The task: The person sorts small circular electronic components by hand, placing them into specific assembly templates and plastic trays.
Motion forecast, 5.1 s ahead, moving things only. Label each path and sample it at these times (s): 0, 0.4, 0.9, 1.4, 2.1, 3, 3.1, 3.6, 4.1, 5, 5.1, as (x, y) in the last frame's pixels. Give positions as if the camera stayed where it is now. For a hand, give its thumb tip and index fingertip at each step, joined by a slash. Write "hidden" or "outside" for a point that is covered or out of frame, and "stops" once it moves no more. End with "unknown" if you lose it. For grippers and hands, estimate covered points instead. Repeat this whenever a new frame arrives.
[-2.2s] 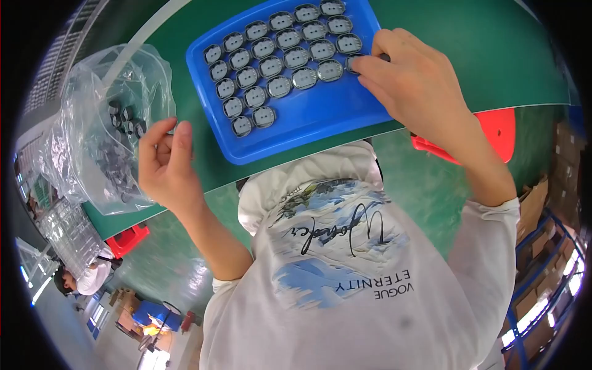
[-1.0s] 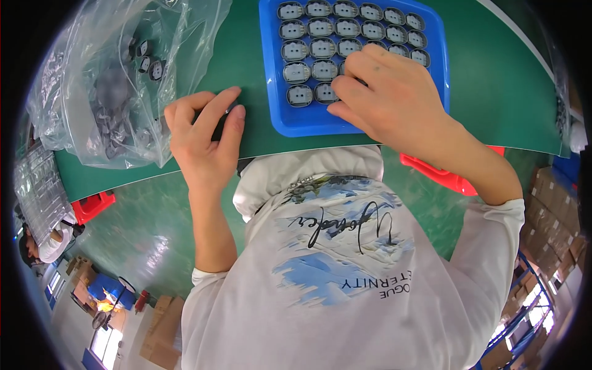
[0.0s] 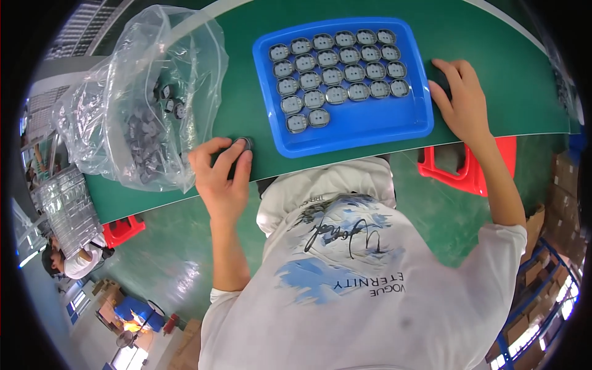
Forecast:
small round gray component: (244, 144) (240, 136) (259, 139) (255, 133) (257, 85) (331, 111) (329, 112) (326, 109) stops
small round gray component: (445, 77) (441, 81) hidden hidden hidden (450, 90) (449, 90) (449, 88) (380, 106) (352, 102) (351, 106)
left hand: (247, 154)/(242, 143) (242, 149)/(240, 138) (265, 149)/(257, 139) (260, 143)/(253, 132) (254, 98)/(253, 91) (324, 130)/(328, 125) (326, 129)/(326, 126) (320, 126)/(326, 114) (250, 117)/(249, 113) (258, 112)/(256, 104) (251, 120)/(248, 112)
right hand: (438, 81)/(438, 62) (454, 90)/(448, 69) (450, 83)/(454, 81) (441, 91)/(435, 72) (444, 75)/(436, 74) (453, 103)/(459, 88) (455, 104)/(460, 89) (459, 99)/(456, 88) (397, 114)/(393, 110) (365, 113)/(366, 106) (361, 122)/(361, 103)

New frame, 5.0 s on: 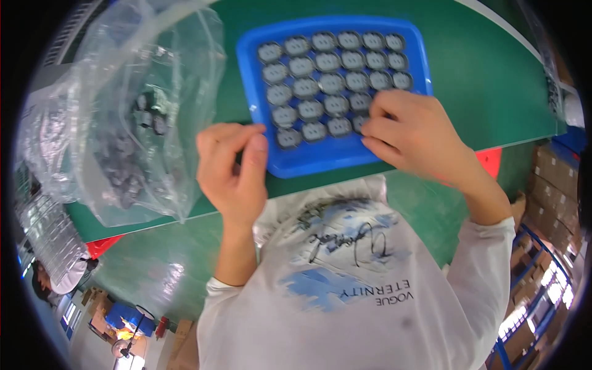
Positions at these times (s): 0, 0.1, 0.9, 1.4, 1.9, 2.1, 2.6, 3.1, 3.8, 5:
small round gray component: hidden hidden (375, 194) (409, 205) (404, 189) (401, 178) (416, 141) (398, 131) (387, 125) (387, 125)
small round gray component: hidden hidden (406, 177) (428, 192) (430, 187) hidden hidden hidden hidden (468, 95)
left hand: (260, 135)/(258, 126) (252, 145)/(249, 137) (361, 178)/(365, 163) (382, 197)/(385, 179) (388, 192)/(382, 162) (387, 192)/(372, 160) (354, 146)/(355, 116) (353, 138)/(353, 110) (350, 141)/(353, 110) (256, 168)/(254, 163)
right hand: (374, 136)/(377, 130) (374, 150)/(376, 130) (372, 180)/(379, 159) (393, 198)/(403, 178) (393, 193)/(403, 165) (383, 188)/(398, 170) (408, 146)/(409, 139) (398, 137)/(401, 134) (395, 136)/(398, 132) (469, 99)/(471, 87)

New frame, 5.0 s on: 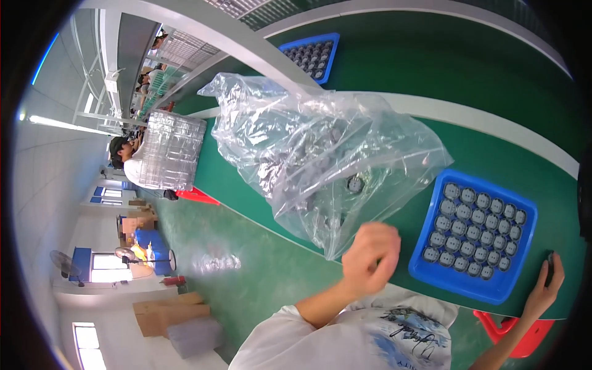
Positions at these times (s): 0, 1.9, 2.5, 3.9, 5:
blue plastic tray of components: (475, 235) (475, 235) (475, 235) (461, 75) (444, 70)
small round gray component: (550, 262) (489, 273) (449, 78) stops
left hand: (394, 253)/(395, 249) (414, 333)/(418, 319) (416, 348)/(424, 335) (407, 33)/(408, 48) (502, 234)/(507, 221)
right hand: (550, 266)/(556, 255) (485, 289)/(490, 287) (514, 274)/(522, 256) (497, 87)/(501, 81) (484, 100)/(489, 101)

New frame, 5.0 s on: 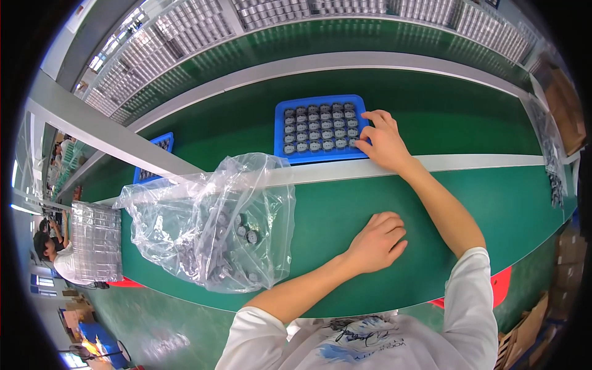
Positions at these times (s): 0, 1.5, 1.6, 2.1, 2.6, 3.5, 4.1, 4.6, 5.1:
blue plastic tray of components: (321, 129) (293, 132) (292, 132) (284, 133) (274, 134) (259, 137) (248, 138) (239, 139) (187, 158)
right hand: (361, 144)/(366, 142) (325, 150)/(336, 131) (323, 151)/(334, 132) (316, 154)/(326, 134) (307, 164)/(311, 146) (291, 145)/(302, 126) (282, 152)/(290, 133) (277, 163)/(274, 147) (298, 153)/(292, 126)

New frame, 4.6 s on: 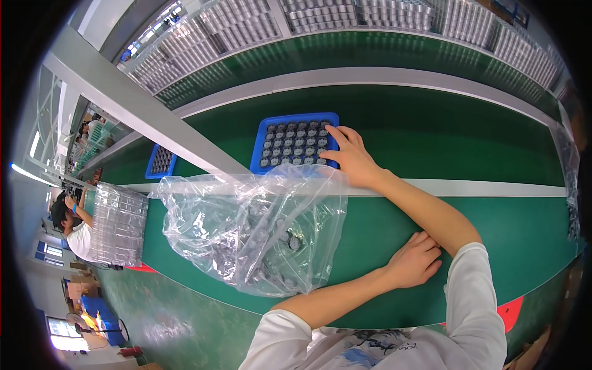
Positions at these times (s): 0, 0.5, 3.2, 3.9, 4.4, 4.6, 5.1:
blue plastic tray of components: (296, 144) (232, 158) stops
right hand: (325, 172)/(323, 156) (348, 165)/(344, 137) (439, 194)/(440, 183) (439, 195)/(439, 182) (441, 198)/(440, 186) (442, 198)/(442, 187) (437, 202)/(439, 190)

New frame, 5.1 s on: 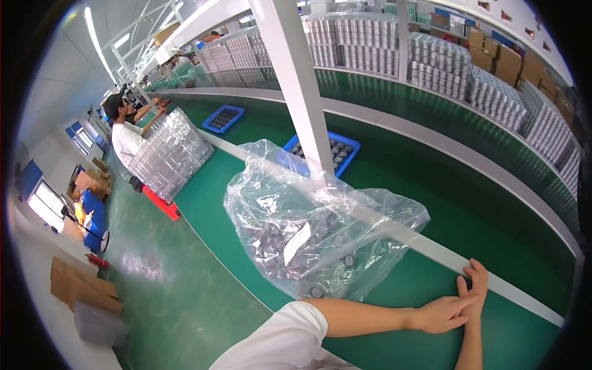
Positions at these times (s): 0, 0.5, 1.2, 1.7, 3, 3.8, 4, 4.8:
left hand: (461, 321)/(477, 295) (462, 319)/(477, 284) (462, 317)/(480, 282) (459, 315)/(478, 281) (457, 318)/(479, 284) stops

